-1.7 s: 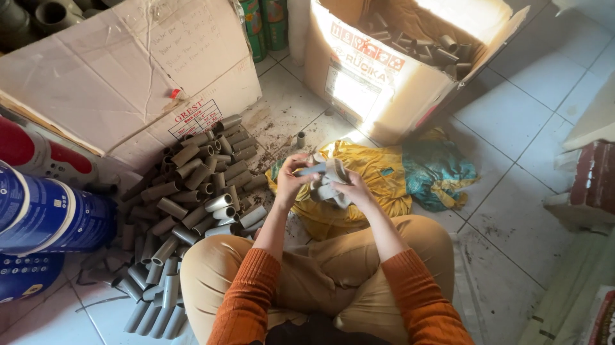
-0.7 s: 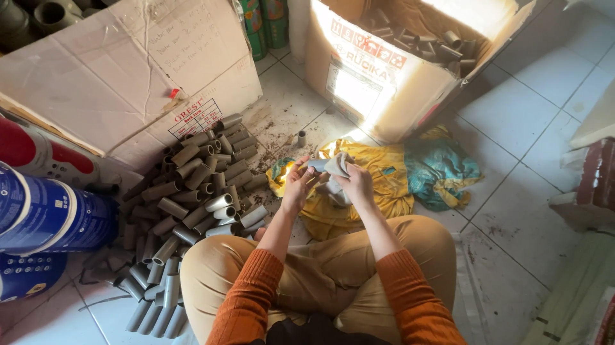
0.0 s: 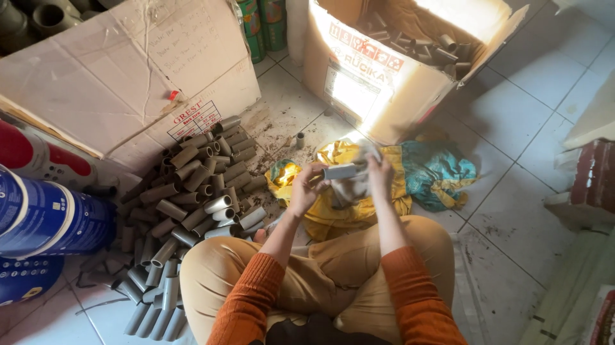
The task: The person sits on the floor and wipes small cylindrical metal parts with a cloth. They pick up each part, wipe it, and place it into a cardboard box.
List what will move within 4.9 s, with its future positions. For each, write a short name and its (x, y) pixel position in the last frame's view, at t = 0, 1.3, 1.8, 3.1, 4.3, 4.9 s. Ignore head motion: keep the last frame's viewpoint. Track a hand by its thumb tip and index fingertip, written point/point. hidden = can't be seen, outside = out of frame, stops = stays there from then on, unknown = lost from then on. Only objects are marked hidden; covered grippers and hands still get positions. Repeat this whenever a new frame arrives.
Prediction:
short grey pipe fitting: (339, 172) (337, 192) (335, 190) (329, 173) (335, 182) (336, 180)
grey-beige wiping rag: (357, 172) (369, 179) (372, 171) (354, 174) (345, 181) (349, 179)
left hand: (332, 181)/(327, 166) (334, 203)/(335, 184) (335, 203)/(335, 171) (334, 196)/(324, 157) (341, 205)/(331, 167) (341, 204)/(330, 167)
right hand: (358, 158)/(365, 161) (354, 178)/(343, 163) (378, 162)/(379, 152) (378, 143)/(363, 142) (344, 162)/(336, 163) (344, 161)/(332, 166)

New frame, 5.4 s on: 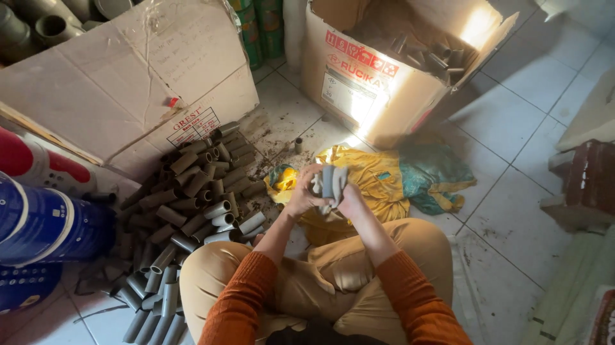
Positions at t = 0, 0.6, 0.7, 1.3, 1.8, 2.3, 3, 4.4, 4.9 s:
short grey pipe fitting: (328, 181) (317, 172) (315, 172) (309, 175) (305, 185) (307, 166) (305, 171) (300, 168) (395, 91)
grey-beige wiping rag: (335, 187) (330, 185) (327, 184) (322, 186) (316, 198) (318, 197) (323, 181) (338, 190) (344, 193)
left hand: (335, 201)/(323, 166) (322, 185)/(320, 166) (321, 174)/(319, 168) (319, 184)/(312, 163) (319, 191)/(311, 179) (309, 172)/(303, 154) (313, 180)/(306, 161) (301, 168)/(288, 157) (274, 161)/(269, 156)
right hand: (335, 167)/(327, 172) (328, 177)/(327, 176) (331, 176)/(329, 178) (324, 187)/(322, 174) (327, 205)/(319, 194) (319, 196)/(312, 188) (322, 185)/(321, 181) (339, 182)/(343, 180) (395, 102)/(409, 88)

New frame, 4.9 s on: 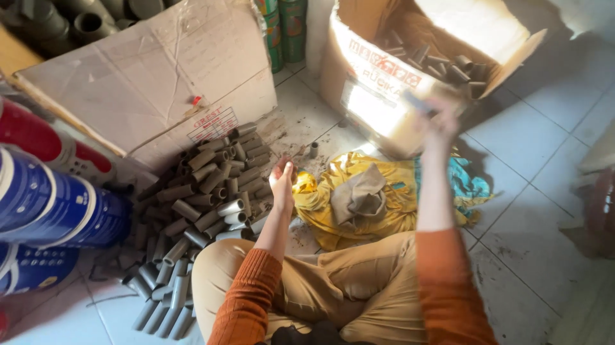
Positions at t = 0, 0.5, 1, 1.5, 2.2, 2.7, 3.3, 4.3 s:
grey-beige wiping rag: (359, 196) (359, 196) (375, 182) (397, 185) stops
yellow and teal cloth: (394, 196) (394, 196) (366, 204) (355, 205) (355, 205) (356, 205) (366, 202) (363, 202)
short grey pipe fitting: hidden hidden hidden hidden (267, 170) (269, 176) (297, 181) (299, 173)
left hand: (290, 164)/(286, 158) (259, 156)/(252, 148) (297, 202)/(296, 190) (290, 167)/(294, 161) (280, 175)/(270, 171) (282, 180)/(272, 175) (304, 174)/(297, 181) (321, 175)/(314, 170)
right hand: (416, 113)/(431, 100) (363, 179)/(361, 168) (406, 164)/(408, 154) (322, 183)/(329, 178) (324, 180)/(334, 174) (322, 179)/(333, 173) (312, 189)/(313, 180) (322, 163)/(324, 166)

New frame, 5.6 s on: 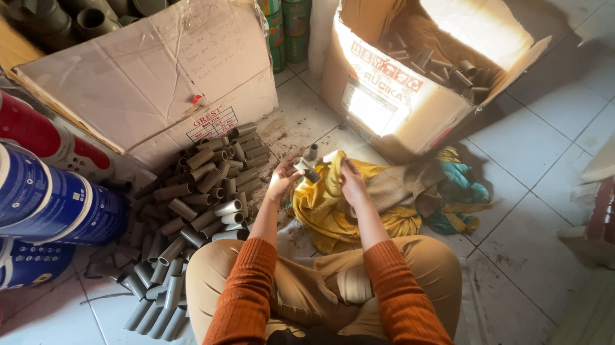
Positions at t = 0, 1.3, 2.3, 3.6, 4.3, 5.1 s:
left hand: (307, 172)/(300, 155) (313, 173)/(309, 170) (317, 178)/(307, 162) (313, 172)/(313, 170) (295, 162)/(287, 161) (303, 169)/(295, 161)
right hand: (339, 162)/(339, 158) (332, 161)/(331, 156) (324, 167)/(328, 163) (308, 177)/(309, 167) (306, 187)/(309, 179) (310, 196)/(311, 188)

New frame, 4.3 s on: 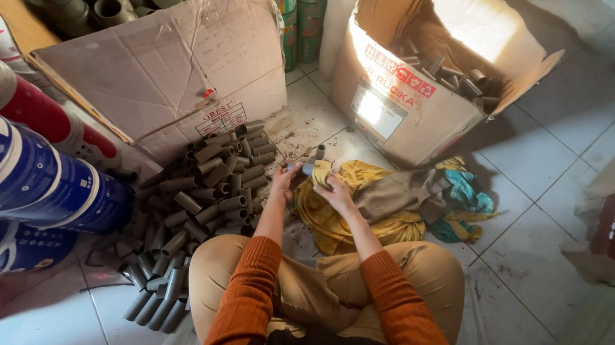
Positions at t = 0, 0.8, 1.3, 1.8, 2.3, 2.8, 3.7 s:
short grey pipe fitting: (305, 170) (308, 169) (283, 162) (311, 177) (281, 192) hidden hidden
short grey pipe fitting: hidden hidden hidden hidden hidden (261, 172) (298, 183)
left hand: (303, 163)/(294, 161) (310, 170)/(303, 162) (292, 171)/(283, 159) (309, 181)/(317, 172) (285, 194)/(281, 188) (270, 177)/(269, 173) (305, 173)/(292, 176)
right hand: (313, 188)/(316, 180) (315, 197)/(316, 189) (317, 190)/(313, 179) (323, 196)/(323, 192) (314, 176)/(323, 179) (338, 171)/(342, 168) (313, 186)/(310, 182)

